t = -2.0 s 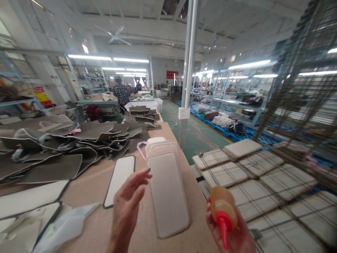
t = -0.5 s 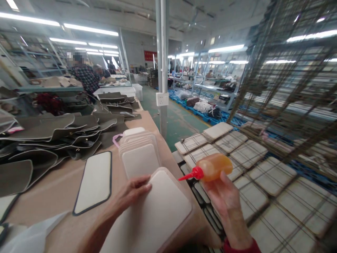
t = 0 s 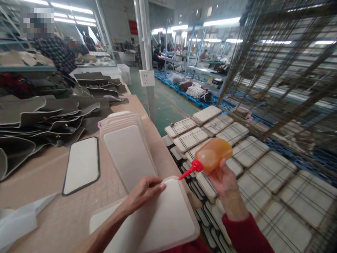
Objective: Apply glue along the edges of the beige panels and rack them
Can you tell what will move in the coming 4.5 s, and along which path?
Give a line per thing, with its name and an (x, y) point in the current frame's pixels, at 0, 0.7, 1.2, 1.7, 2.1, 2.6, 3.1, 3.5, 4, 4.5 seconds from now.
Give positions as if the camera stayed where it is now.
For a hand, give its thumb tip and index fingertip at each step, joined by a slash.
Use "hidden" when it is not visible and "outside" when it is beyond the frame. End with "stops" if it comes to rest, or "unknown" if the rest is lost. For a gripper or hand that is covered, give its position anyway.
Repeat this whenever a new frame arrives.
amber glue bottle with red nozzle: (212, 155) (218, 159) (194, 158) (180, 156) (173, 155) (170, 160) (183, 161) (186, 164) (182, 166) (179, 170)
beige rounded rectangular panel: (150, 221) outside outside outside outside outside outside outside outside outside
left hand: (165, 185)/(165, 191) (160, 208)/(157, 216) (129, 202)/(135, 201) (111, 208)/(122, 207) (103, 216)/(117, 214) (107, 222)/(121, 219) (107, 211)/(122, 209) (110, 200)/(121, 199) (106, 191)/(120, 185) (104, 185)/(119, 177)
right hand: (221, 157)/(215, 147) (232, 166)/(215, 145) (201, 168)/(199, 145) (184, 167)/(186, 147) (178, 166)/(180, 143) (179, 171)/(173, 139) (190, 175)/(187, 142) (190, 177)/(192, 147) (186, 180)/(184, 145) (183, 184)/(179, 146)

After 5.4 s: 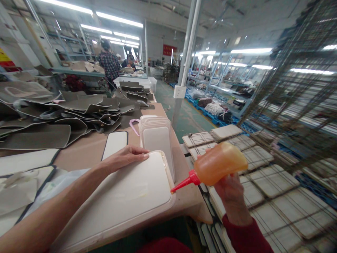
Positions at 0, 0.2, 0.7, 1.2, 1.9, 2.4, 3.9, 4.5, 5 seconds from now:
amber glue bottle with red nozzle: (219, 164) (220, 164) (223, 165) (216, 158) (190, 149) (171, 150) (154, 156) (154, 159) (152, 163)
beige rounded rectangular panel: (122, 198) (123, 197) (129, 189) (132, 183) (121, 183) (108, 188) (108, 183) (111, 177) (112, 174)
left hand: (150, 157)/(155, 156) (149, 155)/(153, 153) (145, 150)/(148, 148) (144, 147)/(143, 149) (126, 148)/(125, 154) (111, 148)/(112, 154) (114, 135)/(110, 140) (113, 131)/(110, 135) (112, 131)/(110, 133)
right hand: (227, 173)/(220, 149) (225, 174)/(222, 152) (225, 173)/(231, 156) (214, 164)/(223, 156) (187, 153)/(196, 144) (168, 156)/(178, 146) (153, 162)/(160, 148) (152, 167)/(161, 148) (150, 171)/(158, 151)

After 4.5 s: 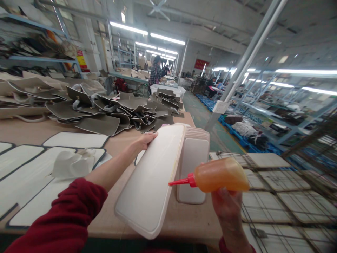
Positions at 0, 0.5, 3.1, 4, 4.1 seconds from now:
amber glue bottle with red nozzle: (219, 176) (217, 179) (201, 178) (188, 178) (187, 179)
beige rounded rectangular panel: (155, 176) (155, 173) (146, 146) (162, 169) (162, 169)
left hand: (163, 134)/(159, 136) (160, 133)/(159, 135) (120, 145)/(122, 137) (126, 193)/(124, 187) (141, 176)/(137, 166)
right hand: (219, 184)/(226, 165) (219, 188)/(222, 167) (208, 176)/(200, 172) (194, 179)/(188, 169) (195, 180)/(188, 172)

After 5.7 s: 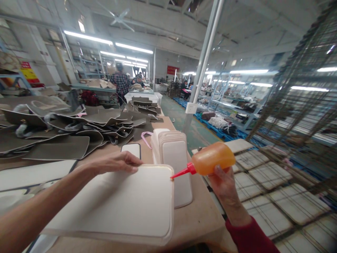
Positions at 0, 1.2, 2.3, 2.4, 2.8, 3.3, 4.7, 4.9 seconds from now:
amber glue bottle with red nozzle: (212, 159) (211, 170) (215, 173) (216, 174) (214, 175) (207, 173) (190, 174) (189, 174)
beige rounded rectangular panel: (121, 201) (118, 197) (120, 193) (122, 194) (127, 194) (131, 197) (125, 206) (126, 205)
left hand: (138, 172)/(145, 175) (134, 169)/(142, 169) (134, 165)/(142, 163) (134, 166)/(142, 163) (135, 167)/(142, 164) (136, 169)/(141, 165) (131, 168)/(135, 167) (132, 167)/(135, 167)
right hand: (215, 163)/(216, 154) (215, 176)/(214, 156) (213, 180)/(223, 164) (212, 180)/(226, 164) (210, 179)/(226, 166) (203, 178)/(216, 167) (187, 180)/(199, 163) (187, 180)/(197, 162)

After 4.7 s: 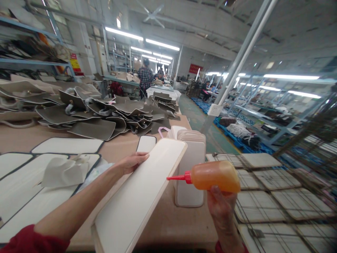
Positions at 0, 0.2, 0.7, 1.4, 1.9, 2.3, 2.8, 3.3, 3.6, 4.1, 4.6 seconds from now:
amber glue bottle with red nozzle: (213, 176) (212, 176) (209, 176) (207, 180) (205, 183) (203, 184) (200, 184) (215, 162) (224, 160) (240, 154) (221, 162)
beige rounded rectangular panel: (145, 190) (146, 190) (149, 182) (152, 173) (151, 169) (150, 165) (148, 157) (149, 155) (148, 166) (149, 170) (149, 175)
left hand: (154, 157)/(155, 158) (154, 156)/(155, 157) (155, 151)/(154, 151) (155, 147)/(154, 148) (154, 144)/(153, 146) (150, 145)/(149, 145) (141, 142)/(142, 142) (136, 144)/(137, 141) (140, 147)/(142, 144) (145, 156)/(146, 151) (150, 155)/(150, 150)
right hand: (211, 182)/(224, 168) (211, 182)/(222, 167) (208, 181)/(215, 168) (206, 185)/(212, 168) (205, 189)/(211, 169) (203, 190)/(210, 169) (202, 190)/(206, 180) (226, 159)/(218, 155) (231, 158)/(225, 153) (248, 157)/(247, 148) (225, 164)/(227, 155)

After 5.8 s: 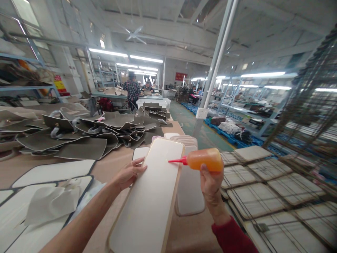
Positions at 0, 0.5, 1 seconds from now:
amber glue bottle with red nozzle: (203, 160) (201, 164) (196, 170)
right hand: (202, 164)/(215, 154) (198, 171)/(214, 158) (194, 179)/(208, 163)

